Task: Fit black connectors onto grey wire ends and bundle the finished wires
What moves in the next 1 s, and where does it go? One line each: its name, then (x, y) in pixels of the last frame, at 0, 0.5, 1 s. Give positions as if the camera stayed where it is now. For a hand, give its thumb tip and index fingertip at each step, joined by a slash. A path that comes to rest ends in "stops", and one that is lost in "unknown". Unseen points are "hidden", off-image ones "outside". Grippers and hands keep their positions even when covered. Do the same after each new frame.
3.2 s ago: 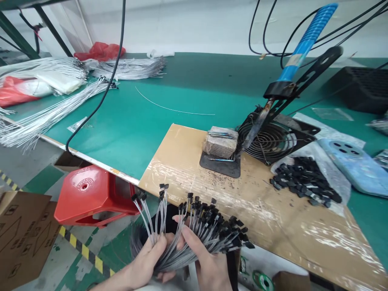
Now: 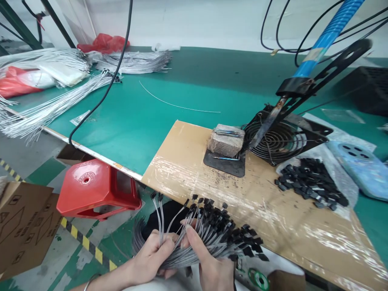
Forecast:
right hand: (188, 227)/(182, 235) (187, 226)/(186, 220) (187, 225)/(184, 220)

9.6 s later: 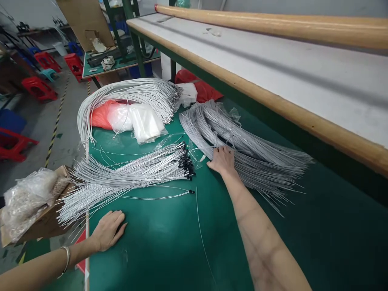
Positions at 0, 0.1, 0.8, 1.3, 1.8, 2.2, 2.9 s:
bundle of plain grey wires: (223, 160) (220, 159) (235, 163) (255, 168) outside outside outside
thin white tie: (197, 154) (197, 154) (207, 159) (220, 165) outside outside outside
left hand: (125, 223)/(125, 223) (125, 223)/(124, 223) (126, 224)/(126, 223) (129, 223)/(128, 218) (131, 218)/(128, 215) (157, 228)/(158, 220) unknown

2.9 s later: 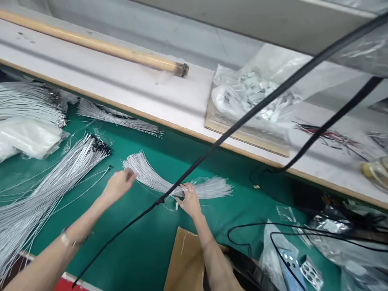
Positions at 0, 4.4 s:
thin white tie: (172, 204) (170, 194)

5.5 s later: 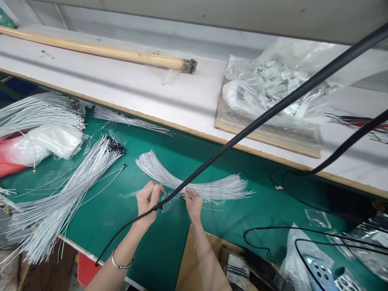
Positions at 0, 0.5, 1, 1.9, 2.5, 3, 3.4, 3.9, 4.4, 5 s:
thin white tie: (173, 195) (184, 164) (190, 170) (178, 200) (166, 227) stops
clear plastic wrapping strip: (203, 202) (207, 207) (212, 210) (211, 198) (210, 199) (209, 198) (210, 196) (206, 191) (199, 181) (196, 180)
left hand: (157, 186)/(161, 200) (185, 187)/(185, 181) (186, 194)/(188, 188) (188, 192)/(189, 187) (189, 193)/(188, 188) (186, 191)/(187, 186) (187, 192)/(187, 186) (187, 195)/(190, 192) (185, 191)/(188, 186) (187, 192)/(190, 187)

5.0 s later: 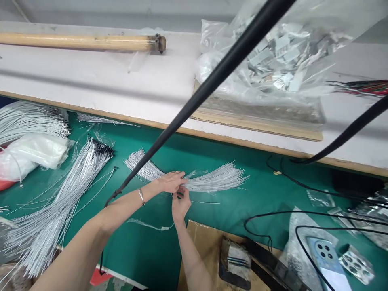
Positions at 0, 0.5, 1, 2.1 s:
clear plastic wrapping strip: (190, 175) (189, 176) (190, 168) (190, 167)
left hand: (182, 189)/(185, 183) (179, 182)/(181, 176) (178, 192)/(181, 187) (177, 188)/(180, 183)

